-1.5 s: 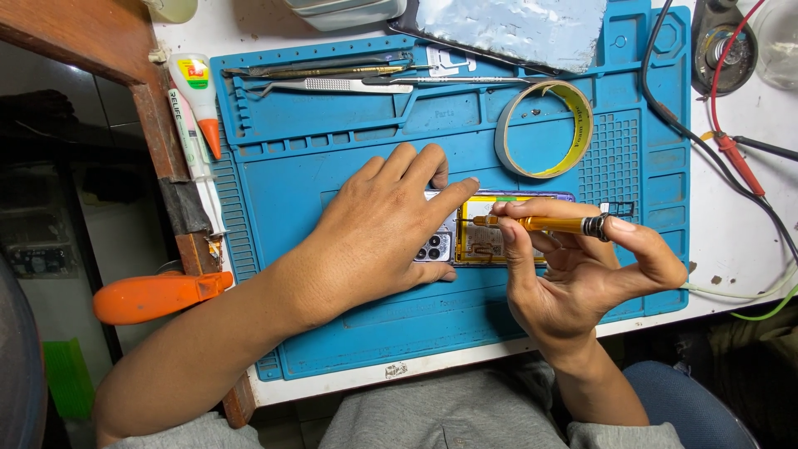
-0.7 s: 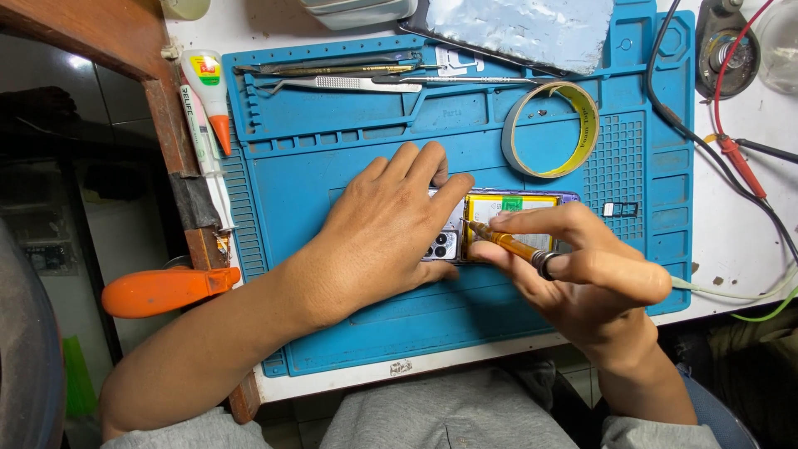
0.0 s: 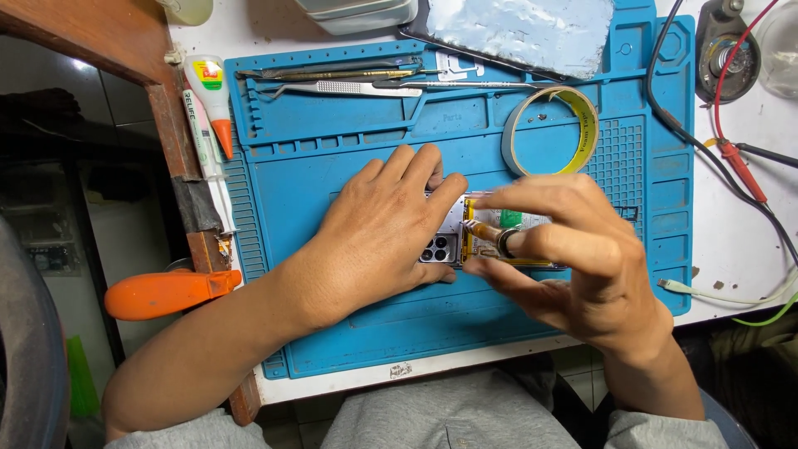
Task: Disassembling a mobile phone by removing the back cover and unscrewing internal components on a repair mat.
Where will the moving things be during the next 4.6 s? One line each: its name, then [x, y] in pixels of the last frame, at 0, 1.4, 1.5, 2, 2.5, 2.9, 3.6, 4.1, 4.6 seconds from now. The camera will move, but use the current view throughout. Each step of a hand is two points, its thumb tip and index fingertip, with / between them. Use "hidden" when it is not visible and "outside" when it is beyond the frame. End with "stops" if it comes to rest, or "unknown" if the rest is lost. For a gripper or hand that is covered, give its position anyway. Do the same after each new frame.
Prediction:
gold precision screwdriver: [490, 233] [771, 253] [768, 260] [735, 258] [738, 263] [591, 197] [545, 189] stops
right hand: [480, 256]/[538, 261] [725, 232]/outside [737, 234]/outside [703, 241]/outside [704, 243]/outside [557, 207]/[672, 204] [520, 198]/[607, 192] [524, 195]/[614, 188] [523, 193]/[614, 182]

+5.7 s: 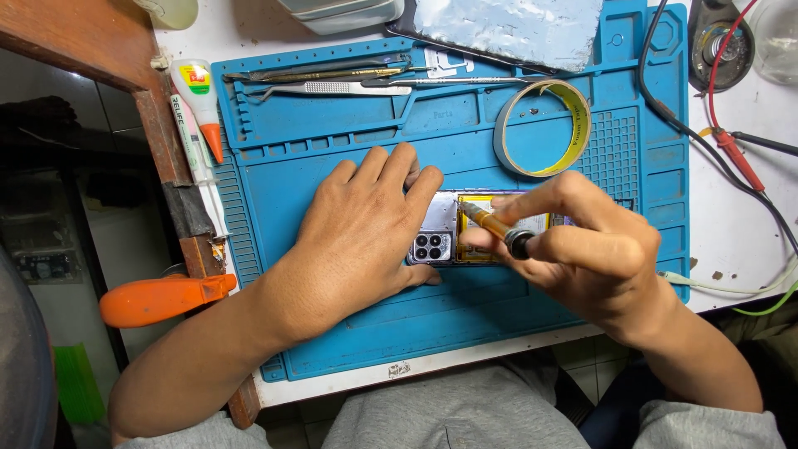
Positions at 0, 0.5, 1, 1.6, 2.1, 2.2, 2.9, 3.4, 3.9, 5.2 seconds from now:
gold precision screwdriver: [494, 227] [473, 218] [480, 203] [497, 211] [777, 218] outside [723, 249] [709, 271] [685, 282] [607, 256]
right hand: [496, 246]/[544, 246] [461, 245]/[507, 208] [457, 233]/[505, 205] [458, 220]/[524, 226] [731, 210]/[734, 204] [790, 209]/outside [710, 228]/outside [695, 250]/outside [669, 263]/[766, 305] [563, 273]/[574, 248]

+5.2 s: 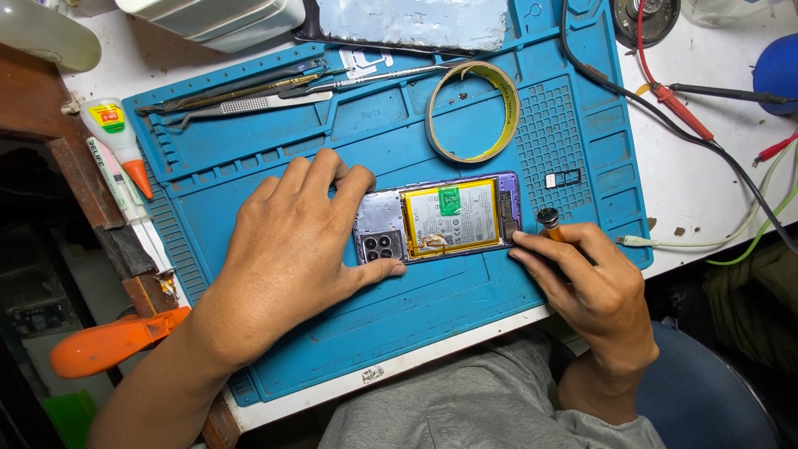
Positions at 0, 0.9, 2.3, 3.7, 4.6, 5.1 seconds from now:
gold precision screwdriver: [555, 233] [552, 243] [597, 262] [574, 254] [575, 261] [639, 223]
right hand: [516, 256]/[521, 229] [522, 251]/[521, 240] [574, 259]/[671, 295] [560, 282]/[648, 282] [532, 292]/[635, 279] [628, 210]/[724, 234]

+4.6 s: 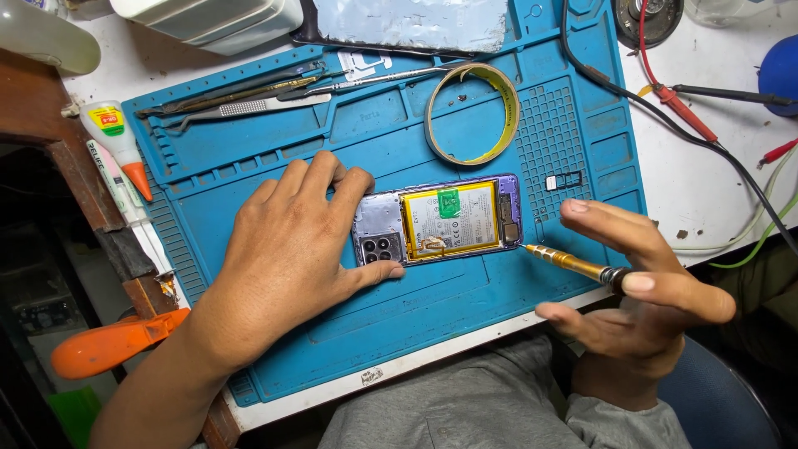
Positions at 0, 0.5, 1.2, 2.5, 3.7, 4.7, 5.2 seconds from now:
gold precision screwdriver: [575, 264] [640, 227] [646, 213] [612, 167] [570, 178] [575, 175] [578, 170]
left hand: [402, 275]/[357, 189] [400, 277]/[360, 188] [402, 276]/[360, 190] [401, 278]/[359, 191] [392, 286]/[359, 195] [383, 289]/[361, 190] [385, 289]/[360, 194]
right hand: [532, 295]/[635, 284] [629, 213]/[727, 239] [622, 194]/[740, 219] [600, 151]/[688, 169] [555, 196]/[630, 172] [539, 198]/[639, 169] [529, 193]/[651, 175]

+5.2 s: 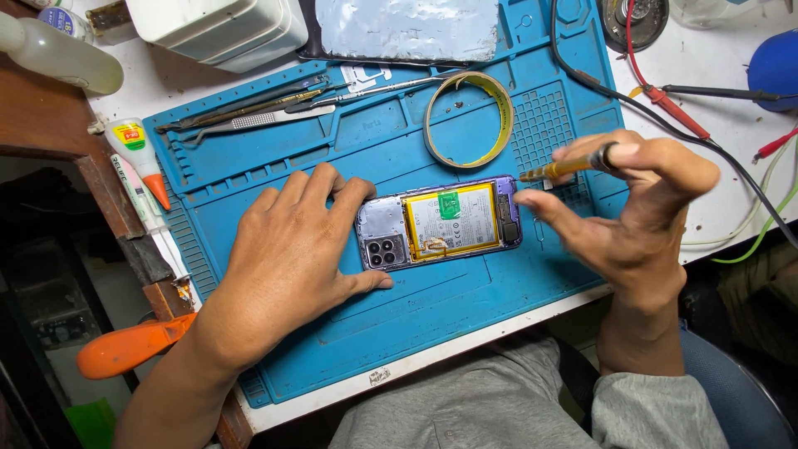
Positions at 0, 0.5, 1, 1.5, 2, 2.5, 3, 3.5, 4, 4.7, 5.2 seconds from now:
gold precision screwdriver: [565, 167] [624, 209] [619, 216] [537, 197] [373, 169] [369, 185] [336, 251] [348, 248] [345, 242] [580, 159] [595, 158]
left hand: [388, 289]/[362, 198] [388, 287]/[362, 197] [391, 289]/[365, 198] [389, 288]/[343, 204] [390, 288]/[343, 201] [390, 288]/[348, 198] [388, 284]/[347, 198] [388, 285]/[346, 197] [388, 284]/[347, 201] [396, 282]/[367, 212] [415, 296]/[370, 214]
right hand: [522, 191]/[629, 168] [588, 196]/[685, 215] [585, 204]/[681, 225] [508, 186]/[619, 175] [371, 182]/[420, 132] [365, 204]/[415, 154] [380, 255]/[387, 243] [376, 268]/[393, 244] [360, 258]/[390, 239] [582, 158]/[595, 104] [474, 278]/[420, 206]

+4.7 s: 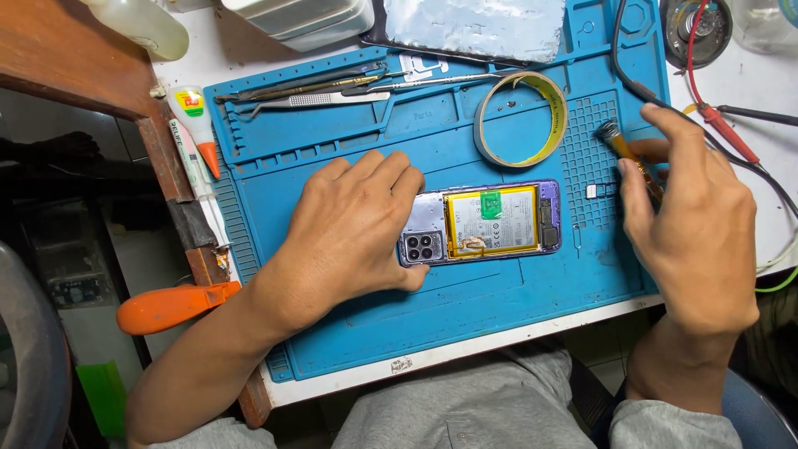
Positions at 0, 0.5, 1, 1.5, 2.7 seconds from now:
gold precision screwdriver: [632, 163] [657, 160] stops
purple smartphone with back cover removed: [479, 223] [489, 230] [495, 206] [497, 242] [537, 260]
left hand: [426, 271]/[407, 198] [452, 284]/[414, 199] [450, 254]/[422, 181] [448, 204]/[422, 184] [485, 324]/[510, 179]
right hand: [629, 165]/[652, 110] [512, 272]/[468, 194] [531, 253]/[464, 168] [540, 266]/[451, 220] [593, 252]/[483, 234]

